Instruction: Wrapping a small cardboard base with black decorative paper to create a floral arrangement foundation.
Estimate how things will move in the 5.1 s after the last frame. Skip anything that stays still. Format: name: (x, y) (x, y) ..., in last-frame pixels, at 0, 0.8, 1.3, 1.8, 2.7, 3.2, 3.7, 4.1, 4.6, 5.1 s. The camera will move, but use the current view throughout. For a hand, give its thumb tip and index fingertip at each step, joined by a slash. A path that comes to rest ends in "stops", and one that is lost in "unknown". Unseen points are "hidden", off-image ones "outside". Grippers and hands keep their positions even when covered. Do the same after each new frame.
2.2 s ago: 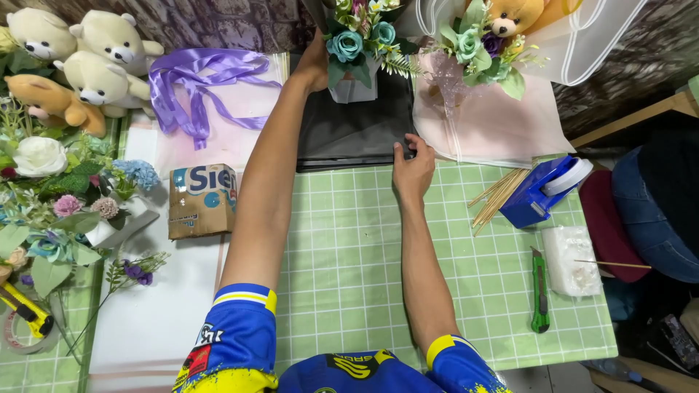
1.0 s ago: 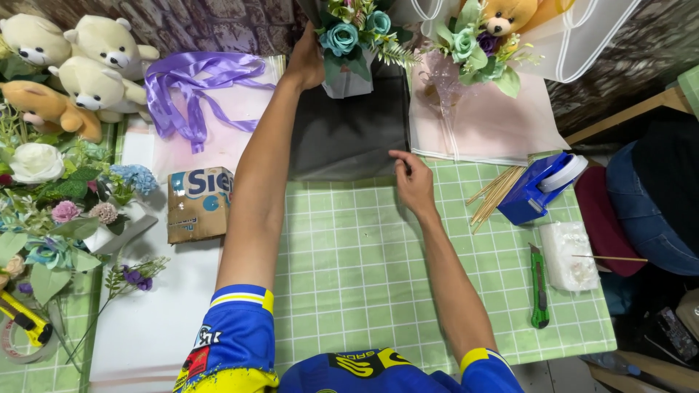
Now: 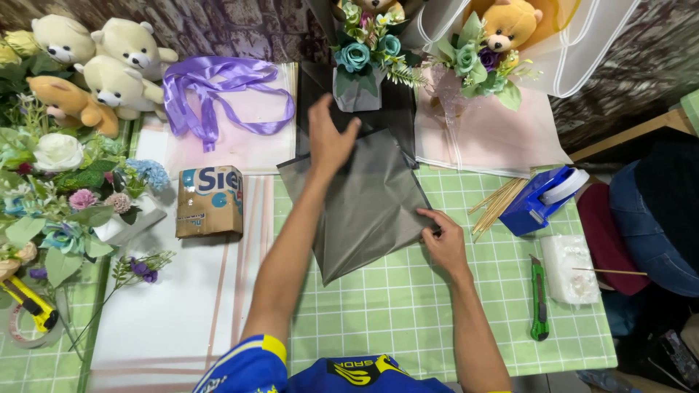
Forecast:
black translucent wrapping sheet: (358, 203) (404, 161) (364, 163) (348, 170) (363, 180) (366, 184) (370, 190) (370, 187) (367, 190) (364, 193)
left hand: (355, 122)/(328, 96) (380, 198)/(394, 200) (313, 190)/(312, 189) (303, 197)/(303, 189) (313, 199)/(316, 186) (325, 199)/(321, 181) (343, 203)/(327, 184) (346, 199)/(341, 184) (348, 215)/(357, 201) (350, 225)/(362, 210)
right hand: (426, 230)/(416, 211) (438, 179)/(438, 166) (393, 192)/(412, 180) (384, 192)/(401, 178) (399, 205)/(413, 183) (398, 208)/(411, 186) (396, 209)/(414, 185) (402, 208)/(419, 186) (393, 212)/(415, 181) (382, 209)/(388, 186)

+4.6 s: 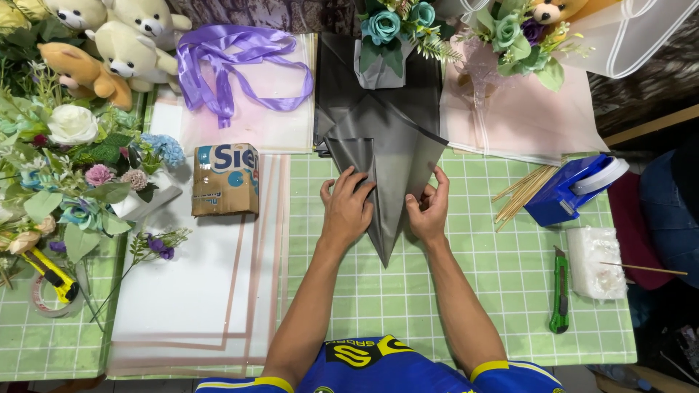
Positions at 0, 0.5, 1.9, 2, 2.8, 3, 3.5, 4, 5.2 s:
left hand: (364, 200)/(374, 186) (366, 211)/(379, 195) (372, 203)/(372, 182) (372, 203)/(373, 183) (373, 205)/(374, 183) (373, 204)/(377, 180) (376, 201)/(379, 182) (377, 205)/(378, 185) (380, 205)/(363, 171)
right hand: (412, 198)/(437, 167) (401, 195)/(408, 170) (380, 202)/(383, 182) (379, 204)/(383, 183) (382, 205)/(383, 182) (382, 205)/(384, 181) (383, 204)/(382, 182) stops

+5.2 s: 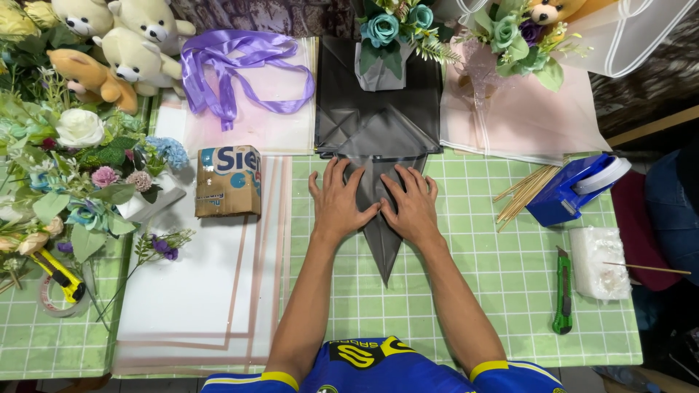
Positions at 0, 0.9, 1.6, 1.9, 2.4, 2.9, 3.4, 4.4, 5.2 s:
left hand: (380, 205)/(362, 171) (358, 192)/(347, 170) (358, 193)/(346, 169) (355, 199)/(346, 171) (356, 201)/(342, 170) (375, 198)/(384, 181) (377, 199)/(375, 174) (383, 207)/(379, 175) (382, 206)/(376, 175)
right hand: (383, 199)/(382, 177) (379, 200)/(376, 180) (376, 201)/(375, 180) (376, 202)/(376, 181) (375, 204)/(376, 181) (378, 203)/(381, 185) (384, 198)/(380, 176) (401, 192)/(404, 167) (580, 201)/(567, 210)

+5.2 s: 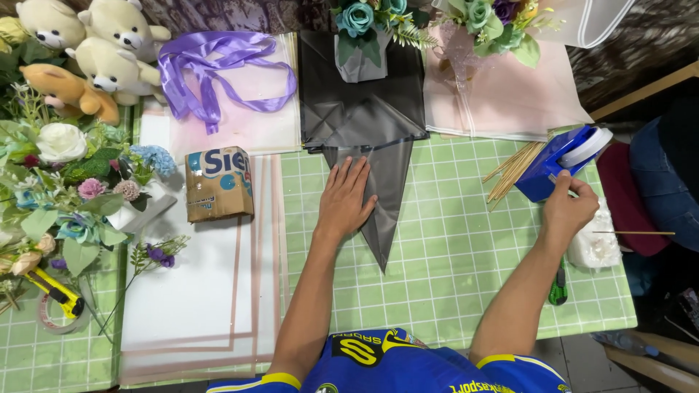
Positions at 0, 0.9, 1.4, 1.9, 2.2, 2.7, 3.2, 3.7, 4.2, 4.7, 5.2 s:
right hand: (568, 173)/(556, 183) (557, 181)/(568, 186) (549, 187)/(554, 198) (495, 182)/(511, 192) (395, 163)/(404, 157) (365, 159)/(367, 147) (363, 158)/(357, 142) (367, 156)/(373, 135) (364, 159)/(369, 162) (372, 167)/(365, 153) (372, 173)/(369, 158)

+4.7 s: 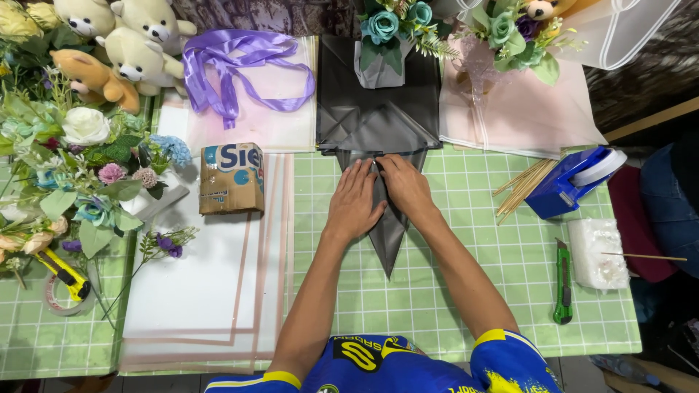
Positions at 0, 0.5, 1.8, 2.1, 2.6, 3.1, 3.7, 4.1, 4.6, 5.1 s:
left hand: (387, 202)/(376, 177) (386, 202)/(376, 177) (391, 214)/(376, 178) (391, 214)/(376, 179) (390, 214)/(376, 178) (390, 214)/(376, 179) (391, 220)/(376, 177) (392, 225)/(376, 176) (394, 237)/(376, 179) (392, 240)/(376, 179)
right hand: (384, 172)/(378, 159) (384, 178)/(382, 164) (591, 198)/(593, 195) (578, 194)/(572, 199) (584, 197)/(577, 195) (558, 204)/(567, 209) (553, 205)/(552, 207) (552, 205)/(552, 210) (476, 197)/(481, 197) (385, 215)/(390, 214)

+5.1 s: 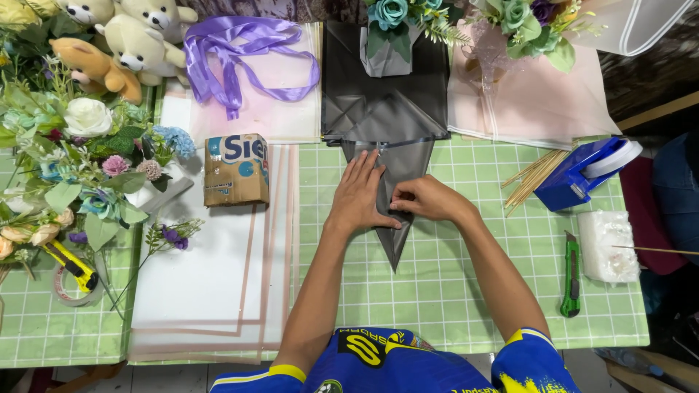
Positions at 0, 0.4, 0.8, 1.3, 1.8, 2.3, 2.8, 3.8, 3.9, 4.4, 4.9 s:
black translucent wrapping sheet: (390, 171) (390, 170) (391, 171) (390, 172) (389, 172) (390, 172) (390, 173) (396, 175) (404, 167) (456, 153) (471, 149)
left hand: (400, 232)/(383, 170) (400, 231)/(384, 169) (400, 230)/(384, 169) (389, 210)/(384, 167) (388, 207)/(383, 167) (386, 209)/(383, 166) (385, 208)/(383, 166) (369, 170)/(362, 149) (364, 164)/(344, 143) (349, 158)/(360, 161) (306, 147)/(288, 140)
right hand: (392, 207)/(397, 206) (389, 208)/(396, 207) (388, 208)/(396, 206) (388, 206)/(398, 205) (388, 210)/(408, 199) (390, 208)/(412, 203) (395, 203)/(418, 203) (420, 183)/(426, 175) (429, 178)/(435, 170) (485, 152)/(497, 138) (424, 166)/(433, 157)

